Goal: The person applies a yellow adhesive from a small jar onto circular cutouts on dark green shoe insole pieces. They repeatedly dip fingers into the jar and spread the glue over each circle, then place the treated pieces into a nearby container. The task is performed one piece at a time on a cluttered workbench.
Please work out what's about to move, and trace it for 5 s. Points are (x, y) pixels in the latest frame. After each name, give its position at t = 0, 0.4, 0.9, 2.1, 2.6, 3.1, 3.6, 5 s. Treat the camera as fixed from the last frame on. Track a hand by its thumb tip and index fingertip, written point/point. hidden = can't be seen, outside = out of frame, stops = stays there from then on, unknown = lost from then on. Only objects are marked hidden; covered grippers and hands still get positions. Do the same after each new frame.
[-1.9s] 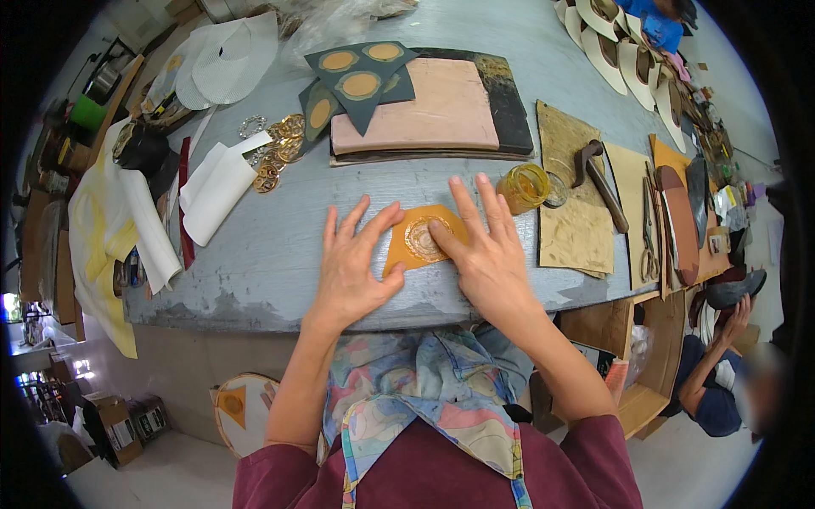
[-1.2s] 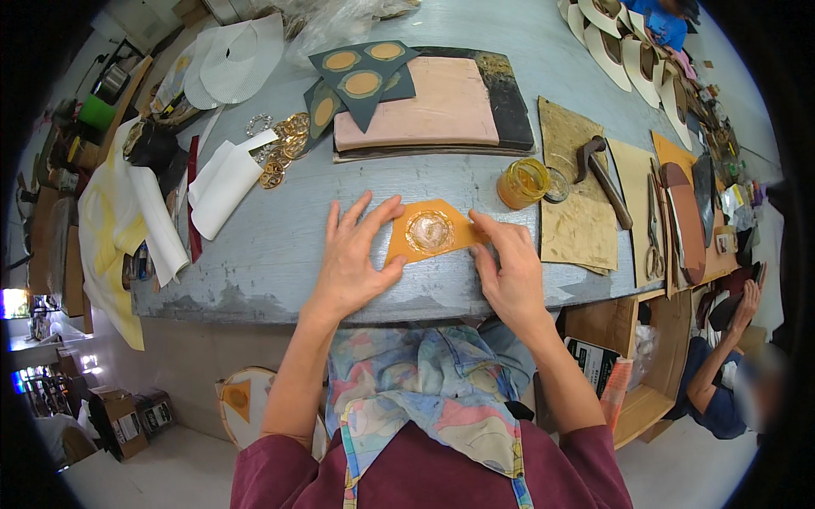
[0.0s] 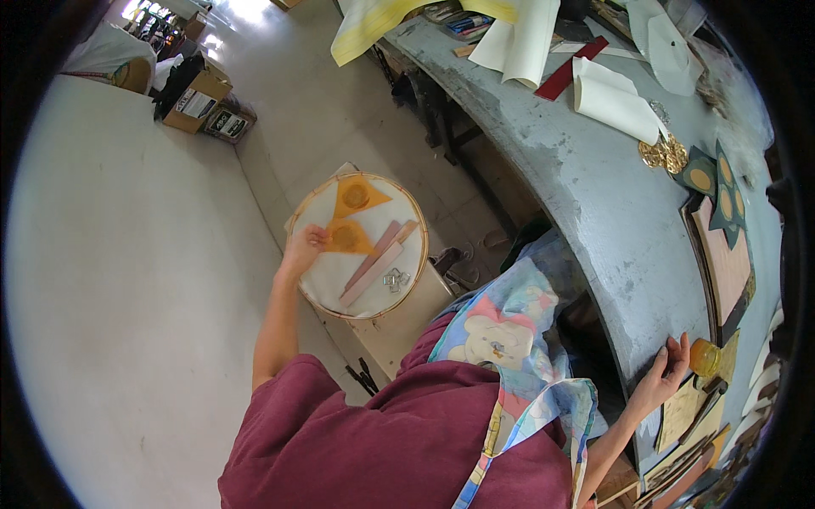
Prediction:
orange leather piece with one circle: (346, 237) (314, 229) (322, 214) hidden hidden hidden hidden hidden
dark green leather piece with three circles: (726, 197) (726, 197) (726, 197) (718, 187) (723, 268) (663, 303) (658, 301) (656, 303)
left hand: (322, 244)/(327, 234) (302, 212)/(307, 212) (319, 192)/(330, 175) (699, 191)/(699, 182) (694, 271)/(714, 283) (681, 252)/(686, 245) (669, 261)/(678, 248) (652, 298)/(669, 287)
right hand: (666, 352)/(683, 335) (669, 353)/(684, 337) (651, 360)/(669, 340) (659, 341)/(693, 325) (688, 411)/(714, 388) (691, 380)/(694, 354) (701, 400)/(709, 381) (649, 358)/(663, 329)

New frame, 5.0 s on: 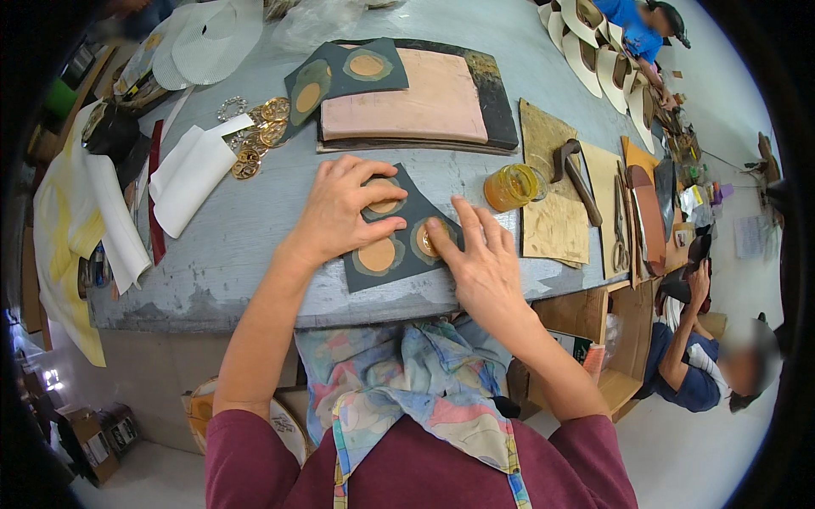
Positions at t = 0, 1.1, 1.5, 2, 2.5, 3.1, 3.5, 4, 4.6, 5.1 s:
dark green leather piece with three circles: (396, 234) (395, 234) (393, 233) (393, 232) (391, 230) (390, 233) (392, 232) (417, 236) stops
left hand: (396, 226)/(397, 198) (388, 223)/(402, 204) (392, 230)/(405, 206) (392, 230)/(404, 207) (387, 228)/(404, 203) (387, 229)/(405, 205) (387, 226)/(402, 206) (411, 233)/(415, 201) (385, 203)/(386, 179) (379, 225)/(391, 197)
right hand: (459, 258)/(437, 227) (469, 271)/(445, 242) (468, 265)/(443, 235) (464, 265)/(442, 237) (445, 260)/(419, 233) (453, 286)/(429, 261) (493, 269)/(469, 249) (533, 198)/(514, 187) (575, 218)/(551, 204) (474, 280)/(432, 252)

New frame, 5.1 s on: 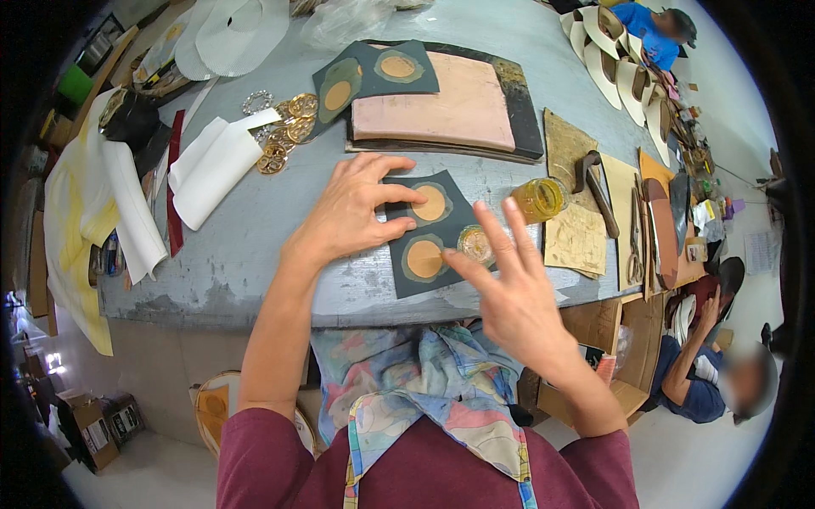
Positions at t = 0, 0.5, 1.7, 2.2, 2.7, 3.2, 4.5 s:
left hand: (404, 227)/(418, 200) (403, 231)/(419, 204) (393, 229)/(413, 202) (396, 218)/(407, 198) (389, 203)/(399, 188) (393, 203)/(400, 182) (395, 214)/(407, 186)
right hand: (497, 287)/(458, 257) (463, 286)/(445, 256) (472, 292)/(446, 273) (553, 212)/(537, 200) (585, 221)/(567, 206) (630, 209)/(594, 156) (445, 235)/(424, 204)

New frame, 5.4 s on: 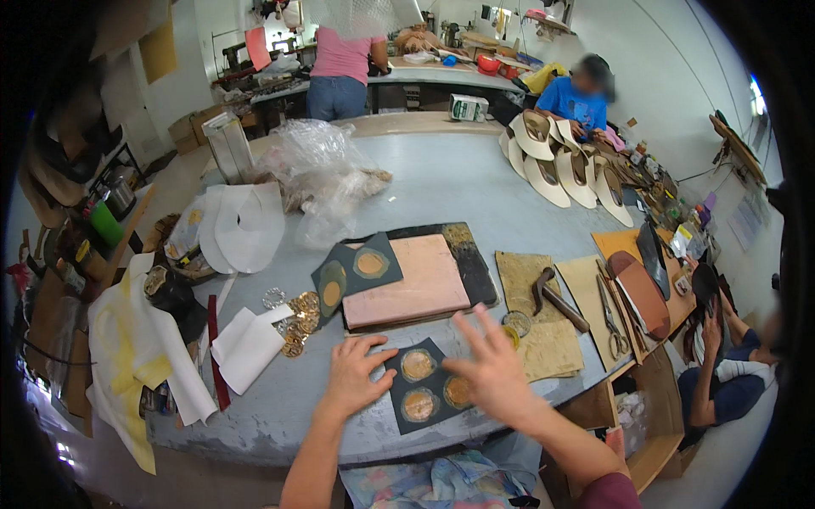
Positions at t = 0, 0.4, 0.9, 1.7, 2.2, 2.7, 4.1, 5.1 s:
right hand: (467, 375)/(450, 361) (535, 344)/(510, 332) (527, 345)/(513, 338) (499, 402)/(462, 390) (447, 412)/(424, 392) (440, 412)/(415, 397) (461, 423)/(429, 410) (500, 393)/(469, 385)

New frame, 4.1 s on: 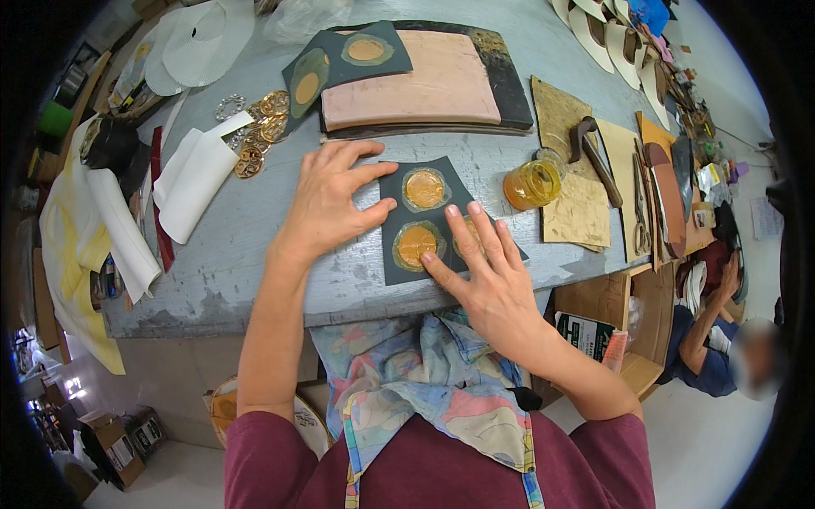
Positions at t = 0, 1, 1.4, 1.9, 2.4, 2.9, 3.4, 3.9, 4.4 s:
right hand: (467, 279)/(429, 255) (526, 249)/(489, 230) (561, 201)/(538, 186) (600, 220)/(571, 200) (635, 217)/(594, 187) (465, 220)/(440, 186) (452, 211)/(431, 182) (452, 207)/(419, 176) (466, 221)/(442, 196)

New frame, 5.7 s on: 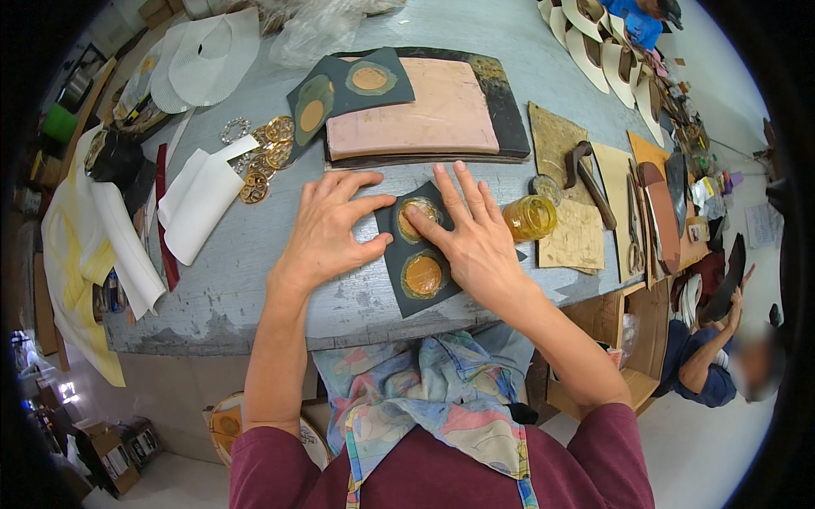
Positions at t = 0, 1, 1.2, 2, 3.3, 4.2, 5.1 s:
left hand: (380, 240)/(387, 201) (379, 242)/(385, 202) (379, 242)/(384, 202) (379, 241)/(385, 203) (367, 226)/(372, 197) (369, 237)/(374, 197) unknown
right hand: (438, 235)/(416, 206) (468, 244)/(449, 222) (439, 234)/(417, 211) (461, 232)/(425, 204) (558, 231)/(532, 215) (504, 285)/(481, 242) (486, 294)/(449, 275)

